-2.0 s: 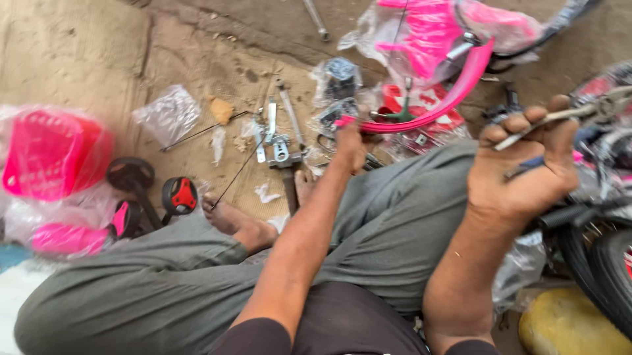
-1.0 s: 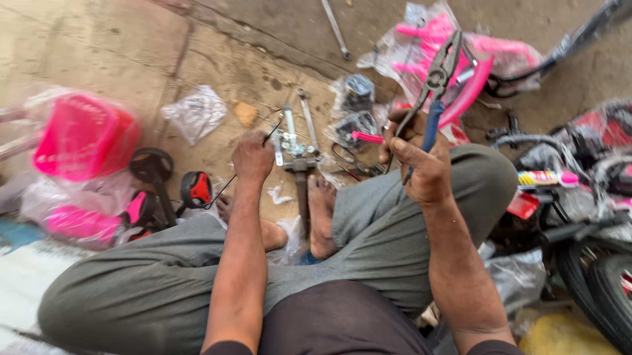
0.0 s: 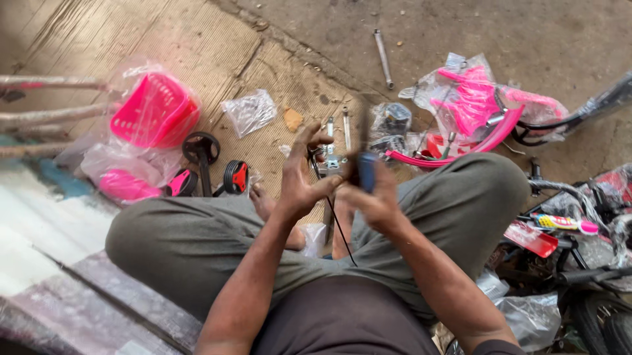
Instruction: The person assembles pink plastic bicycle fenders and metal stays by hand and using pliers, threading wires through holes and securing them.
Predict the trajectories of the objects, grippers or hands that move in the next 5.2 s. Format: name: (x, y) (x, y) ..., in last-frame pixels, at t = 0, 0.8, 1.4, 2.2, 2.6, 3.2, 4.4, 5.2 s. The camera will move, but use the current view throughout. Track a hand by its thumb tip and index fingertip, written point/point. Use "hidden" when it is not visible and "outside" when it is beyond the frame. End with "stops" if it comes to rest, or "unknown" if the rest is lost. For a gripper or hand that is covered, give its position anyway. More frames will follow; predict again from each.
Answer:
blue-handled pliers: (361, 148) (363, 217) (380, 219) (322, 191) (312, 176) stops
black U-shaped wire stay: (326, 192) (341, 212) (362, 218) (269, 132) (267, 109) (265, 80) stops
red fender in plastic wrap: hidden hidden hidden hidden hidden (513, 226) (604, 264) (285, 111)
left hand: (342, 182)/(321, 122) (375, 239)/(355, 179) (383, 233)/(370, 187) (282, 131)/(274, 120) (280, 119)/(270, 96) (264, 112)/(262, 106) (388, 188)/(400, 189) (325, 186)/(337, 146)
right hand: (343, 192)/(349, 161) (346, 221)/(334, 187) (371, 188)/(370, 175) (316, 195)/(319, 197) (365, 162)/(375, 142) (519, 238)/(526, 248) outside (385, 276)/(380, 258)

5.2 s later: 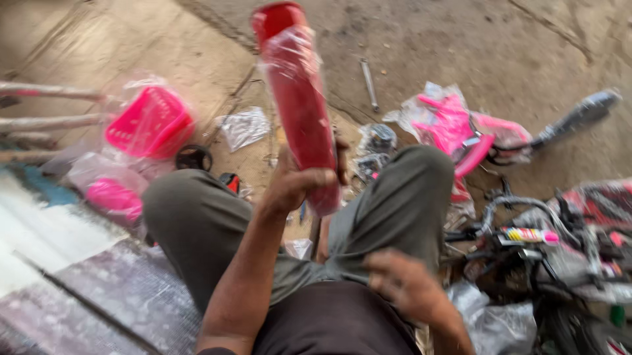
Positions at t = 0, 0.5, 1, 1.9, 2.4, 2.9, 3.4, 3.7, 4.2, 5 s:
red fender in plastic wrap: (301, 108) (379, 192) (384, 186) (253, 98) (260, 77) (263, 92) (252, 86) (222, 83) (168, 81) (180, 92)
metal scissors: (369, 180) (369, 180) (369, 180) (369, 180) (362, 177) (361, 142) (327, 140) (327, 140) (303, 129) (336, 141)
left hand: (330, 179)/(343, 146) (368, 255)/(386, 238) (371, 250)/(384, 237) (273, 106)/(285, 95) (279, 83)/(296, 81) (272, 93)/(292, 89) (264, 91)/(288, 88) (246, 104)/(272, 98) (202, 104)/(233, 97) (219, 112)/(242, 102)
right hand: (376, 278)/(372, 260) (409, 180)/(425, 144) (392, 193)/(414, 154) (370, 195)/(365, 190) (383, 207)/(384, 200) (372, 171)/(379, 173) (357, 184)/(361, 182) (337, 159)/(344, 154) (321, 154)/(331, 148) (354, 156)/(359, 153)

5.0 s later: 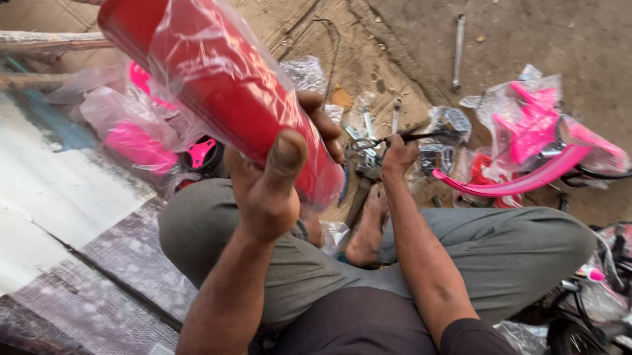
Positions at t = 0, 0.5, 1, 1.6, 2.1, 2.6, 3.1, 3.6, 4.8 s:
red fender in plastic wrap: (227, 94) (368, 163) (408, 199) (420, 221) (423, 225) (432, 200) (424, 180) (399, 127) (311, 131)
metal scissors: (395, 139) (571, 302) hidden outside outside outside outside (517, 249) hidden
left hand: (287, 144)/(310, 109) (344, 133)/(394, 152) (406, 169)/(428, 197) (435, 207)/(427, 233) (442, 234)/(412, 252) (442, 203)/(411, 226) (434, 177)/(403, 202) (399, 138)/(382, 151) (302, 96)/(302, 97)
right hand: (395, 136)/(401, 134) (469, 176)/(466, 153) (440, 240)/(447, 214) (445, 245)/(444, 241) (441, 261)/(470, 257) (452, 240)/(467, 236) (434, 234)/(445, 237) (421, 181)/(420, 171) (379, 164)/(374, 159)

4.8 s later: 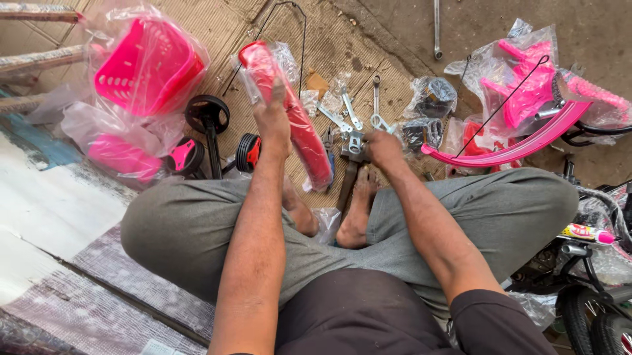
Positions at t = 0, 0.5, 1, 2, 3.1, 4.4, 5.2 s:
red fender in plastic wrap: (288, 113) (323, 132) stops
small bolt with nut: hidden hidden (364, 114) (351, 147) (353, 147) (349, 144) (348, 142)
left hand: (278, 81)/(282, 84) (294, 138)/(273, 130) (328, 120)/(329, 123) (349, 140)/(355, 150) (347, 143)/(343, 154) (343, 143)/(340, 154) (345, 138)/(346, 149)
right hand: (370, 145)/(365, 141) (364, 159)/(357, 157) (367, 123)/(366, 118) (357, 147)/(352, 145) (357, 147)/(351, 150) (354, 149)/(350, 149) (353, 142)/(349, 142)

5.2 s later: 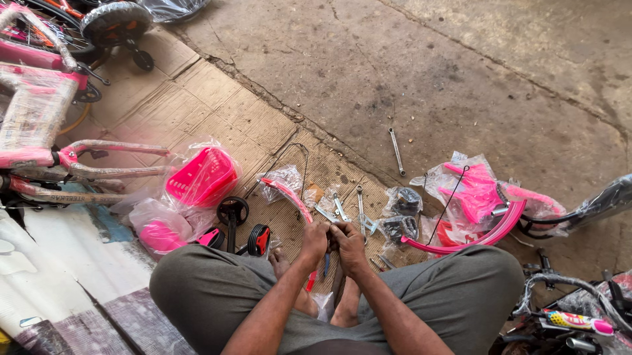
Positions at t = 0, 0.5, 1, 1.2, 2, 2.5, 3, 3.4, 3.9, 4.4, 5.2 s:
black U-shaped wire stay: (293, 160) (293, 160) (293, 160) (293, 160) (293, 160) (293, 160) (293, 160) (293, 160) (293, 160) (300, 126) (476, 241)
red fender in plastic wrap: (307, 215) (301, 219) (298, 203) (306, 197) (302, 192) (276, 197) (252, 192) (264, 265) (280, 232) (273, 235) (248, 262)
small clear bag of hardware: (281, 182) (281, 182) (281, 182) (281, 182) (281, 182) (281, 182) (281, 182) (281, 182) (281, 182) (295, 137) (370, 243)
small bolt with nut: (330, 227) (343, 223) (342, 207) (345, 220) (340, 258) hidden hidden hidden hidden hidden hidden
left hand: (327, 224)/(329, 233) (324, 236)/(302, 219) (306, 203)/(293, 197) (307, 191)/(304, 177) (317, 207)/(314, 182) (292, 197)/(283, 164) (321, 277)/(311, 251) (342, 254)/(343, 225) (346, 256)/(336, 222) (337, 254)/(330, 223) (349, 261)/(345, 232)
right hand: (334, 227)/(330, 227) (344, 220)/(344, 218) (340, 209)/(341, 206) (346, 217)/(345, 211) (345, 262)/(344, 254) (336, 246)/(343, 232) (357, 240)/(348, 226) (362, 250)/(354, 235) (327, 187)/(317, 175) (323, 174)/(322, 174) (487, 240)/(482, 231)

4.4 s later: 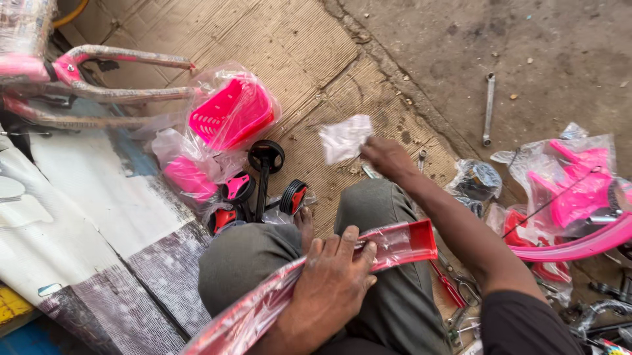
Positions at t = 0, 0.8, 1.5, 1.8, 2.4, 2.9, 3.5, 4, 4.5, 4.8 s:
black U-shaped wire stay: (360, 158) outside hidden hidden outside hidden hidden hidden outside outside
red fender in plastic wrap: (296, 276) (268, 275) (265, 274) (264, 267) (267, 275) (261, 277) (256, 278) (248, 282) (252, 286) (256, 285)
small clear bag of hardware: (346, 139) outside outside (486, 212) (369, 182) stops
small bolt with nut: hidden hidden hidden (388, 283) (399, 275) (386, 260) (381, 250) (374, 255) (381, 254) (382, 250)
left hand: (374, 283)/(372, 242) (388, 302)/(390, 263) (383, 277)/(371, 265) (382, 272)/(373, 261) (385, 270)/(380, 257) (377, 251)/(364, 246) (371, 244)/(360, 239) (365, 249)/(351, 247) (375, 248)/(365, 244) (373, 247)/(364, 245)
right hand: (370, 149)/(368, 149) outside outside (583, 293)/(581, 274) (466, 298)/(473, 290) (461, 246)/(465, 241) (460, 269)/(454, 257) (434, 289)/(432, 279) (397, 261)/(386, 249) (392, 260)/(380, 247)

